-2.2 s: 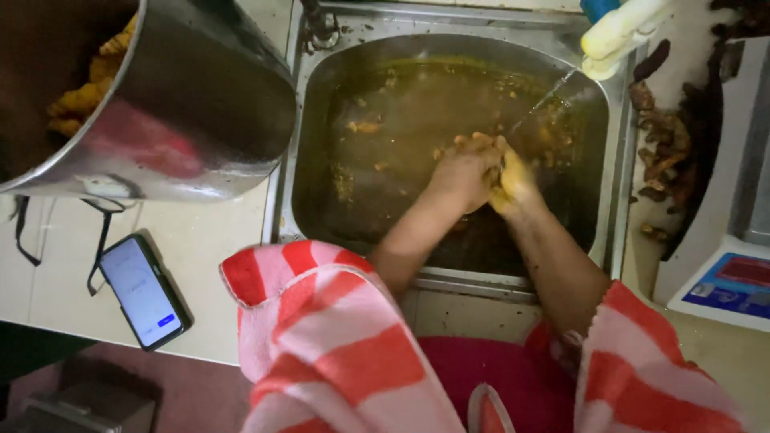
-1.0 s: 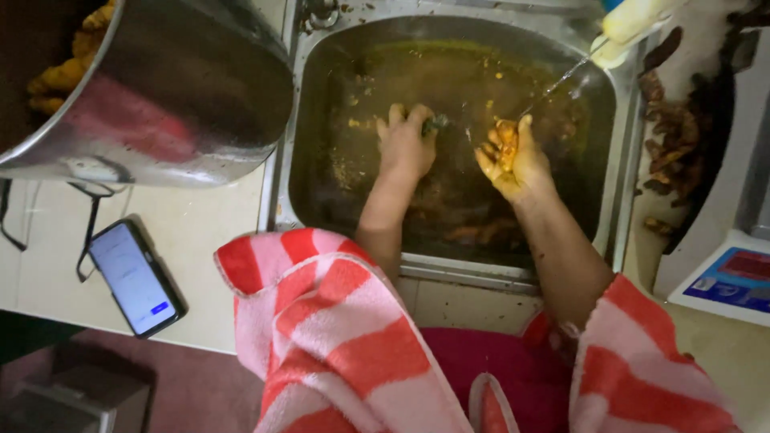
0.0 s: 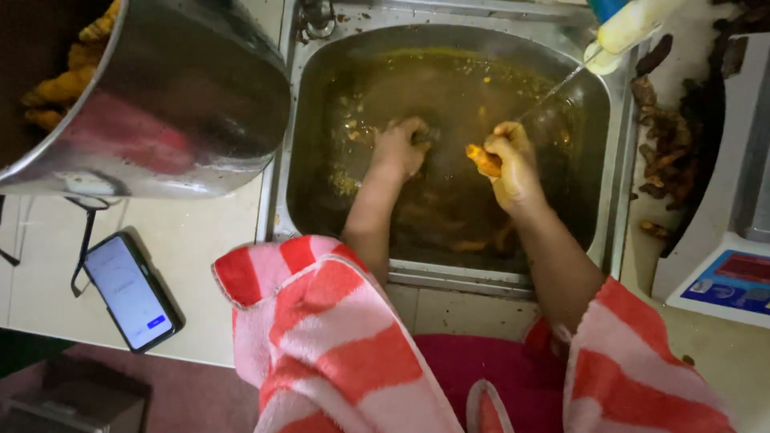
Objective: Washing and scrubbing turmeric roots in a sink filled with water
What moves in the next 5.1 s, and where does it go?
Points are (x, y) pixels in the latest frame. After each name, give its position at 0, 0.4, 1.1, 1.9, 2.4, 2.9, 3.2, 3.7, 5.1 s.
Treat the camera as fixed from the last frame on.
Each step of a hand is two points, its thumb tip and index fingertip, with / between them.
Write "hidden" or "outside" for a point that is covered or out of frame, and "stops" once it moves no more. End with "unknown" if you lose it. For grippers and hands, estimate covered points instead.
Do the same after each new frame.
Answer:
steel wool scrubber: (421, 136) (467, 148) (472, 147) (467, 141) (476, 162) (456, 155) (447, 151) hidden (463, 146)
orange branched turmeric root: (484, 159) (502, 156) (496, 146) (486, 153) (493, 142) (483, 156) (479, 158) (477, 146) (486, 139)
left hand: (427, 143)/(426, 134) (459, 146)/(465, 137) (485, 151)/(477, 129) (463, 148)/(472, 131) (478, 165)/(483, 158) (458, 153)/(460, 148) (451, 154)/(450, 148) (411, 167)/(422, 146) (464, 149)/(473, 133)
right hand: (486, 144)/(499, 131) (501, 131)/(511, 128) (505, 121)/(514, 117) (491, 140)/(496, 142) (504, 119)/(487, 140) (503, 119)/(479, 154) (498, 121)/(474, 156) (489, 116)/(478, 144) (485, 127)/(487, 142)

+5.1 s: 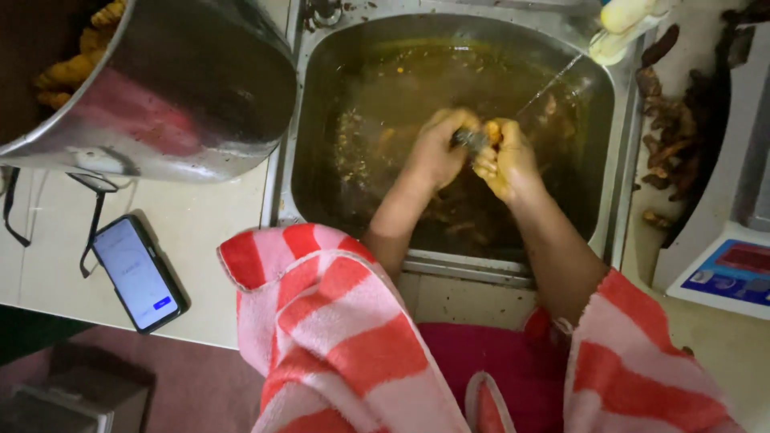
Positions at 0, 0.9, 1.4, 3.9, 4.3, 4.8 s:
steel wool scrubber: (469, 140) (451, 130) (478, 148) (372, 137) (379, 139) (376, 146)
left hand: (471, 143)/(480, 126) (451, 132)/(457, 121) (479, 153)/(487, 141) (377, 146)/(367, 130) (385, 145)/(378, 131) (384, 149)/(378, 136)
right hand: (492, 121)/(494, 136) (488, 129)/(487, 146) (484, 139)/(485, 156) unknown

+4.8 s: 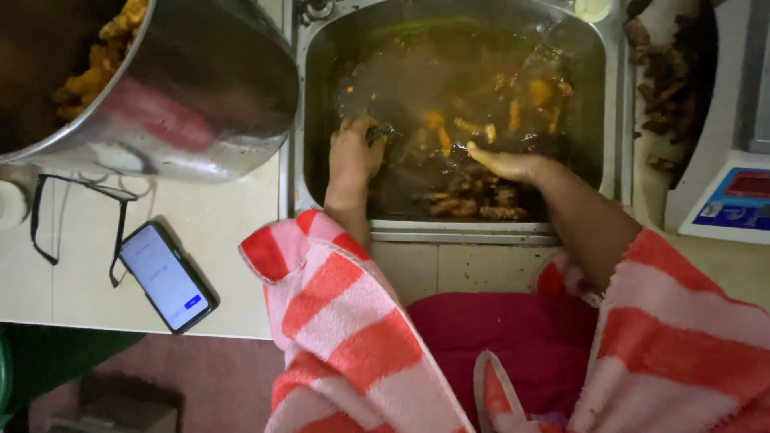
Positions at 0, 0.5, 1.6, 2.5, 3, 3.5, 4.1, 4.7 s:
steel wool scrubber: (377, 132) (374, 132) (377, 137) (377, 138) (411, 148) (492, 125) hidden hidden
handful of knobby turmeric roots: hidden hidden hidden hidden (475, 128) (492, 144) (495, 131) (481, 140)
left hand: (385, 135)/(378, 123) (385, 138)/(376, 126) (385, 140)/(378, 129) (386, 141)/(378, 130) (415, 143)/(413, 134) (485, 126)/(493, 116) (447, 134)/(432, 117) (460, 145)/(460, 143)
right hand: (466, 142)/(472, 153) (487, 106)/(456, 127) (447, 149)/(455, 159) (438, 183)/(434, 162) (472, 107)/(456, 103) (497, 98)/(483, 97) (498, 109)/(501, 98) (489, 112)/(484, 131)

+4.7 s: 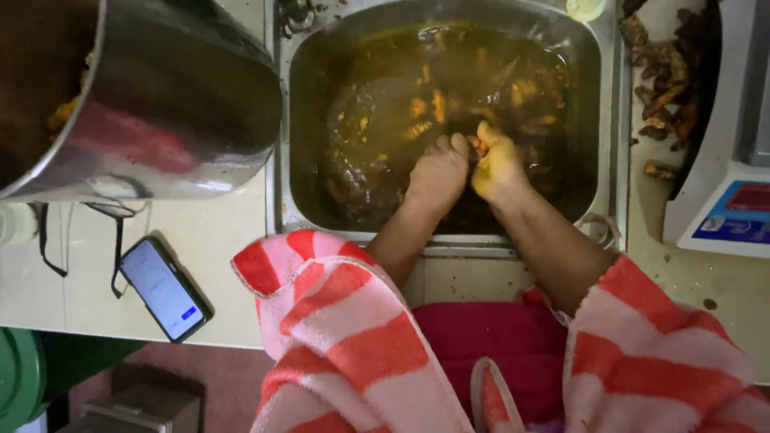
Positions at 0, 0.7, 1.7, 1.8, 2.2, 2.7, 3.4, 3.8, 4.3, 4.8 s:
steel wool scrubber: hidden (428, 183) (465, 162) (452, 166) (440, 151) (430, 125) (433, 117) (435, 113) hidden hidden
handful of knobby turmeric roots: (478, 146) (483, 148) (485, 152) (490, 149) (461, 143) (469, 142) (460, 145) (473, 141) (479, 144) (477, 148)
left hand: (455, 153)/(455, 151) (452, 169)/(440, 144) (484, 182)/(478, 175) (474, 184)/(468, 177) (455, 118)/(424, 99) (450, 132)/(432, 114) (446, 99)/(428, 94) (453, 119)/(429, 104) (473, 90)/(459, 86) (482, 96)/(458, 81)
right hand: (486, 117)/(481, 136) (506, 89)/(494, 130) (510, 99)/(498, 104) (509, 91)/(498, 114) (466, 114)/(461, 139) (476, 105)/(469, 138) (472, 115)/(465, 148) (481, 104)/(467, 133) (490, 109)/(470, 132) (480, 126)/(473, 139)

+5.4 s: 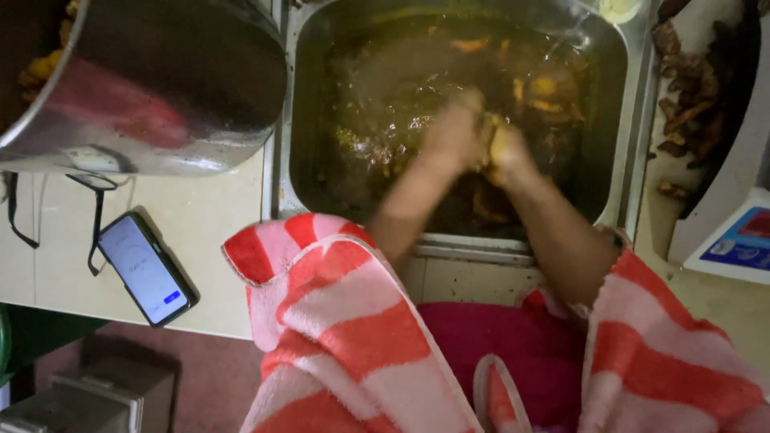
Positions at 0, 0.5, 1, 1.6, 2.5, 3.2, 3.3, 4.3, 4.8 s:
steel wool scrubber: hidden hidden hidden hidden hidden (412, 97) (412, 110) (408, 129) hidden
handful of knobby turmeric roots: hidden hidden (475, 146) (481, 160) (479, 138) (460, 143) (474, 148) (467, 141) (481, 153)
left hand: (481, 111)/(468, 90) (481, 107)/(466, 98) (452, 117)/(423, 100) (483, 98)/(472, 85) (460, 82)/(438, 73) (430, 87)/(404, 86) (421, 103)/(400, 86) (420, 116)/(423, 132) (451, 152)/(464, 111)
right hand: (488, 109)/(478, 121) (479, 118)/(474, 134) (482, 103)/(470, 126) (484, 117)/(480, 129) (495, 106)/(478, 127) (466, 127)/(458, 135) (481, 116)/(475, 138) (487, 110)/(477, 137) (478, 118)/(473, 139)

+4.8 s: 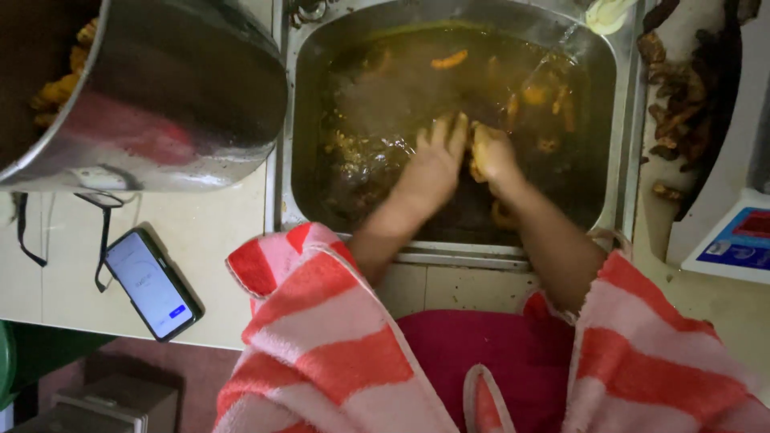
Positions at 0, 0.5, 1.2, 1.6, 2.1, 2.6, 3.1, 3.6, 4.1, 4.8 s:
steel wool scrubber: hidden hidden hidden (425, 214) (429, 178) (433, 143) (458, 141) (437, 142) (414, 131) (451, 168)
handful of knobby turmeric roots: (476, 162) (445, 174) (443, 182) (443, 187) (470, 147) (472, 145) (481, 150) (460, 147) (460, 137) (468, 135)
left hand: (447, 162)/(458, 122) (462, 194)/(451, 182) (443, 169)/(449, 141) (453, 208)/(441, 200) (449, 183)/(445, 182) (445, 165)/(428, 127) (462, 169)/(458, 156) (431, 166)/(428, 133) (422, 152)/(404, 117) (460, 169)/(455, 166)
right hand: (473, 128)/(468, 148) (443, 147)/(449, 163) (460, 140)/(454, 151) (435, 156)/(434, 168) (471, 119)/(469, 142) (515, 92)/(506, 131) (506, 96)/(508, 139) (448, 153)/(458, 141) (449, 144)/(455, 137) (453, 131)/(459, 147)

